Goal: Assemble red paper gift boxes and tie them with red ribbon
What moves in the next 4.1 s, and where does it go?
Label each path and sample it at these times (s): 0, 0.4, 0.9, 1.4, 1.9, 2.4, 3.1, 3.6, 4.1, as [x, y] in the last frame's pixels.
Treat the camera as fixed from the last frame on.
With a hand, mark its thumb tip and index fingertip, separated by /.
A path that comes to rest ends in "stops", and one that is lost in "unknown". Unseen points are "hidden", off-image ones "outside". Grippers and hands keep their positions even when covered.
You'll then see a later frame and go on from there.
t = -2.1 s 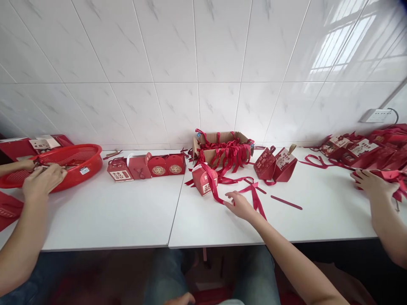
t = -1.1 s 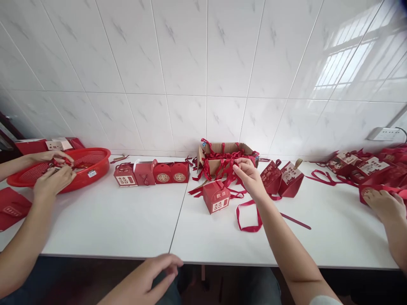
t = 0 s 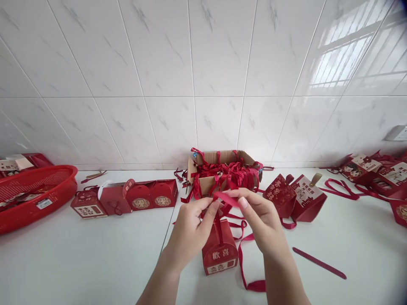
small red paper gift box: [219, 250] [219, 265] [222, 253] [236, 247] [222, 246] [232, 257] [226, 256] [222, 255] [221, 257]
red satin ribbon: [223, 202] [209, 218] [209, 214] [219, 215] [210, 210] [222, 219] [215, 213] [213, 207] [215, 206]
left hand: [220, 203]/[219, 218] [211, 201]/[215, 204] [210, 197]/[213, 202] [217, 200]/[216, 212] [207, 196]/[212, 193] [220, 203]/[221, 203] [212, 198]/[211, 195] [215, 196]/[210, 195] [218, 197]/[207, 185]
right hand: [237, 199]/[226, 196] [248, 204]/[243, 195] [260, 199]/[269, 178] [272, 195]/[279, 185] [292, 197]/[303, 195] [260, 196]/[271, 190] [282, 195]/[289, 199] [263, 192]/[272, 191] [255, 193]/[266, 182]

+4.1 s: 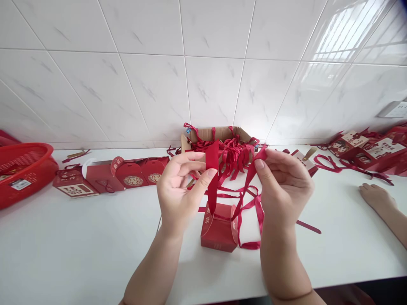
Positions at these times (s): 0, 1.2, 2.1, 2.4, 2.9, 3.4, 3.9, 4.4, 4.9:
small red paper gift box: [219, 228] [220, 226] [220, 226] [220, 226] [219, 233] [217, 228] [216, 224] [216, 219] [218, 219]
red satin ribbon: [212, 180] [217, 185] [216, 184] [217, 186] [242, 194] [228, 181] [216, 175] [219, 185] [225, 187]
left hand: [216, 170]/[203, 158] [214, 176]/[211, 174] [212, 176]/[210, 174] [215, 178]/[212, 177] [242, 196]/[241, 199] [228, 183]/[227, 188] [220, 177]/[207, 149] [217, 177]/[222, 180] [219, 182]/[230, 180]
right hand: [257, 164]/[271, 152] [274, 169]/[285, 168] [270, 170]/[286, 176] [265, 170]/[283, 175] [240, 181]/[255, 179] [234, 172]/[233, 163] [214, 188]/[213, 192] [221, 172]/[222, 197] [227, 167]/[207, 170]

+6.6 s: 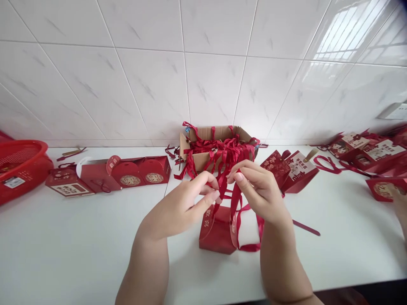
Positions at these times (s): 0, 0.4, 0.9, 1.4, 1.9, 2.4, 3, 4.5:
small red paper gift box: [219, 230] [211, 237] [209, 240] [207, 238] [216, 264] [219, 255] [221, 241] [222, 247]
red satin ribbon: [228, 186] [227, 205] [220, 205] [226, 200] [225, 216] [221, 217] [221, 228] [226, 229]
left hand: [217, 194]/[216, 197] [219, 179]/[218, 197] [223, 187]/[220, 194] [207, 181]/[207, 177] [187, 193]/[190, 184] [164, 203]/[164, 199] [137, 204]/[145, 201] [221, 236]/[227, 220]
right hand: [237, 177]/[231, 189] [236, 197]/[227, 209] [239, 208]/[226, 221] [253, 202]/[239, 217] [271, 217]/[256, 230] [291, 226]/[274, 232] [301, 242]/[289, 250] [231, 236]/[230, 230]

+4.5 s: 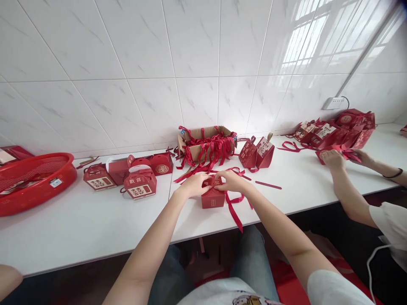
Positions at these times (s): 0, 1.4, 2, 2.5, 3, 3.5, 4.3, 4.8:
small red paper gift box: [213, 194] [212, 195] [214, 199] [215, 202] [215, 203] [213, 202] [212, 205] [213, 206]
red satin ribbon: [214, 184] [213, 186] [216, 192] [219, 190] [217, 189] [215, 191] [216, 185] [214, 189]
left hand: [211, 187]/[215, 180] [206, 183]/[198, 190] [206, 188]/[201, 198] [208, 190]/[204, 190] [212, 185]/[214, 187] [203, 191]/[200, 190] [214, 174]/[216, 174] [209, 189]/[208, 193]
right hand: [217, 187]/[217, 184] [218, 189]/[225, 188] [227, 193]/[235, 197] [224, 188]/[218, 187] [218, 190]/[216, 188] [214, 190]/[214, 191] [210, 192]/[213, 200] [211, 191]/[217, 188]

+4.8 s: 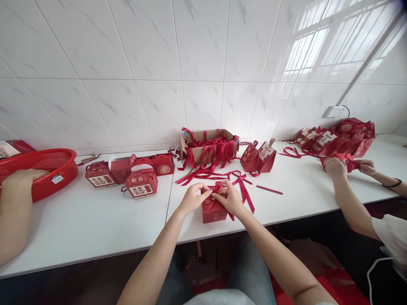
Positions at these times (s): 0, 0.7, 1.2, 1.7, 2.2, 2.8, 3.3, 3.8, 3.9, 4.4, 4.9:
red satin ribbon: [216, 191] [213, 194] [213, 193] [213, 193] [212, 195] [216, 199] [216, 201] [212, 200] stops
right hand: [213, 193]/[219, 190] [212, 195]/[212, 195] [213, 196]/[212, 197] [212, 195]/[213, 201] [213, 198]/[212, 201] [223, 196]/[221, 195] [214, 192]/[214, 191] [212, 195]/[213, 199] [211, 194]/[214, 199] [214, 195]/[217, 199] [208, 200]/[215, 196]

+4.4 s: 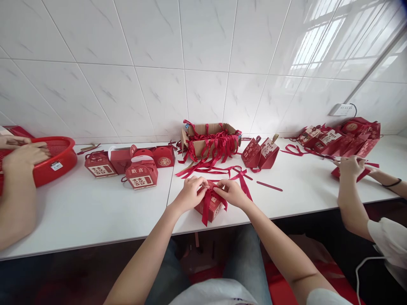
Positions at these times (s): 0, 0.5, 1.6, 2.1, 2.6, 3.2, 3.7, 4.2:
left hand: [205, 188]/[207, 189] [207, 188]/[210, 186] [209, 187]/[206, 191] [205, 186]/[203, 190] [205, 186]/[202, 190] [203, 185]/[201, 185] stops
right hand: [214, 188]/[217, 192] [208, 194]/[215, 190] [213, 187]/[214, 189] [218, 192]/[207, 192] [219, 196]/[205, 196] [219, 194]/[207, 188] [220, 199]/[203, 200] [222, 191]/[213, 185]

